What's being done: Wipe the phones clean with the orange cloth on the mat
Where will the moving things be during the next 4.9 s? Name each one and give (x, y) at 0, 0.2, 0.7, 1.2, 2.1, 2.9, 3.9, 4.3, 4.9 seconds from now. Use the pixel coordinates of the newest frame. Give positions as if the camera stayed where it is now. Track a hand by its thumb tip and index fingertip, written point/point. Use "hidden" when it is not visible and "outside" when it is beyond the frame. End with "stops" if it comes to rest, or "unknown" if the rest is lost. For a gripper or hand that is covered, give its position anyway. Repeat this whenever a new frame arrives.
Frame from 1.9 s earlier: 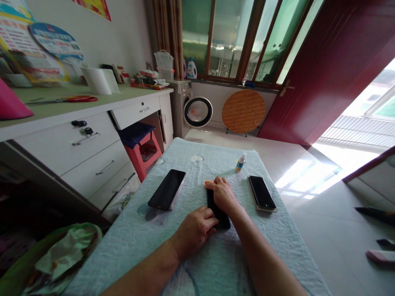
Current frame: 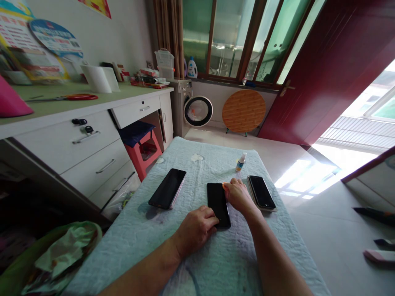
orange cloth: (225, 186) (223, 184) (209, 183) (208, 202) (210, 181) hidden (211, 190) (215, 213) (219, 188)
left hand: (216, 229)/(221, 226) (216, 229)/(221, 226) (217, 229)/(222, 226) (216, 227)/(217, 229) (216, 227)/(214, 232) (217, 225)/(217, 228) (216, 228)/(215, 232) (217, 225)/(217, 210) (216, 228)/(217, 214)
right hand: (225, 187)/(224, 190) (224, 185)/(222, 189) (211, 188)/(206, 189) (208, 206)/(207, 212) (212, 184)/(208, 187) (208, 215)/(208, 217) (214, 197)/(209, 196) (216, 221)/(210, 221) (219, 190)/(216, 190)

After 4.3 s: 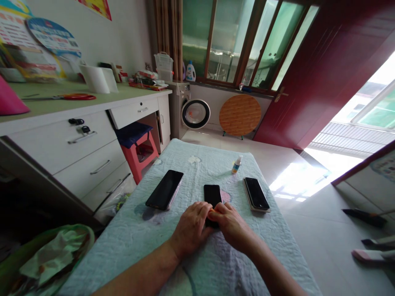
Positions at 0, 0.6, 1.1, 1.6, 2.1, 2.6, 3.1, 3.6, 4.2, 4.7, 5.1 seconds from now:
orange cloth: (212, 214) (216, 189) (221, 194) (220, 219) (214, 223) (208, 228) (222, 229) (206, 231) (215, 229) (218, 228) (218, 228)
left hand: (214, 226)/(214, 211) (212, 229)/(214, 215) (207, 218)/(215, 216) stops
right hand: (213, 221)/(207, 222) (216, 191)/(213, 192) (221, 196)/(217, 199) (223, 225)/(216, 224) (211, 229)/(210, 233) (207, 228)/(207, 230) (221, 227)/(222, 232) (205, 228)/(204, 228) (215, 228)/(215, 230) (218, 227)/(219, 231) (204, 226)/(204, 225)

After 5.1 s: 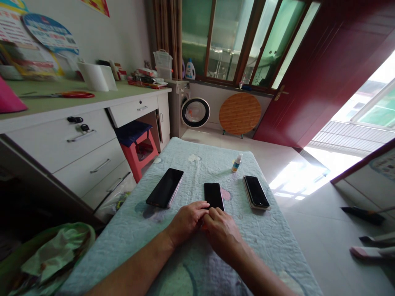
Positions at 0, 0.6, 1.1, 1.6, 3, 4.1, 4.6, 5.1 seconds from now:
teal-backed smartphone: (214, 203) (214, 204) (214, 203) (215, 203) (213, 202) (207, 200) stops
orange cloth: (219, 226) (219, 226) (227, 223) (231, 221) (225, 227) (222, 230) (224, 226) (225, 226)
left hand: (207, 218)/(214, 215) (205, 217)/(213, 214) (205, 218)/(214, 214) (205, 217)/(214, 214) (219, 230)/(216, 201) (206, 215)/(209, 203) (209, 216)/(208, 197) (205, 221)/(208, 203)
right hand: (205, 224)/(204, 223) (219, 224)/(219, 228) (228, 223)/(228, 226) (231, 220)/(230, 225) (218, 223)/(219, 210) (214, 225)/(213, 202) (217, 220)/(217, 204) unknown

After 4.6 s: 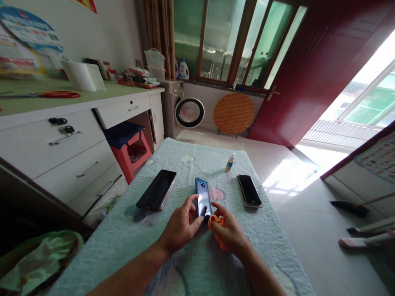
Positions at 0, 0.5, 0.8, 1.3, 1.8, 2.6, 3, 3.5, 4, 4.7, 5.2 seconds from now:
orange cloth: (217, 226) (218, 226) (218, 226) (221, 225) (223, 221) (202, 210) (205, 202) (206, 198) (208, 221) (207, 225) (200, 223)
left hand: (201, 217)/(200, 198) (198, 222)/(201, 204) (197, 223)/(200, 207) (198, 224)/(200, 212) (196, 225)/(201, 213) (200, 225)/(201, 214) (199, 225)/(201, 215) (199, 226)/(200, 216) (197, 226)/(200, 216) (197, 226)/(200, 216) (199, 222)/(200, 216)

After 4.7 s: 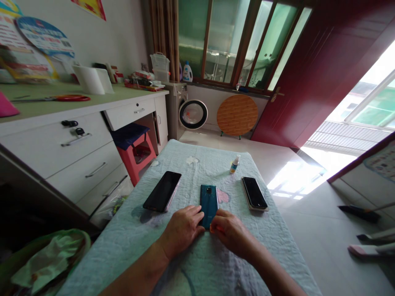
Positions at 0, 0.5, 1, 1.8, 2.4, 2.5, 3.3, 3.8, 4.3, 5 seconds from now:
orange cloth: (213, 228) (206, 226) (220, 222) (214, 190) (216, 197) (214, 192) (214, 189) (215, 186) hidden hidden
right hand: (216, 229)/(212, 234) (205, 228)/(204, 234) (222, 222)/(219, 228) (217, 191)/(213, 194) (217, 196)/(213, 199) (216, 193)/(213, 196) (216, 190)/(212, 192) (216, 186)/(213, 189) (204, 186)/(200, 190) (212, 186)/(208, 189)

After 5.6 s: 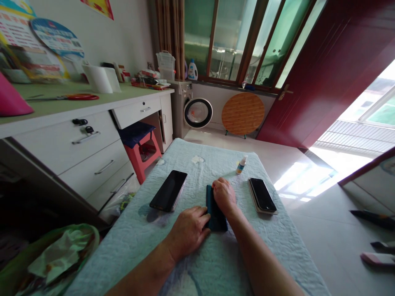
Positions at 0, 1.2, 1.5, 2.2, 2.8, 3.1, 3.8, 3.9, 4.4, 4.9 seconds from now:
left hand: (209, 231)/(212, 221) (209, 231)/(213, 220) (209, 232)/(213, 220) (210, 229)/(210, 209) (210, 230)/(205, 192) stops
right hand: (215, 186)/(212, 189) (221, 186)/(218, 188) (210, 185)/(207, 189) (209, 193)/(205, 197) (207, 202)/(205, 209) (208, 190)/(206, 195) (208, 190)/(207, 194) (208, 192)/(206, 196) (206, 211)/(205, 219) (207, 206)/(205, 213)

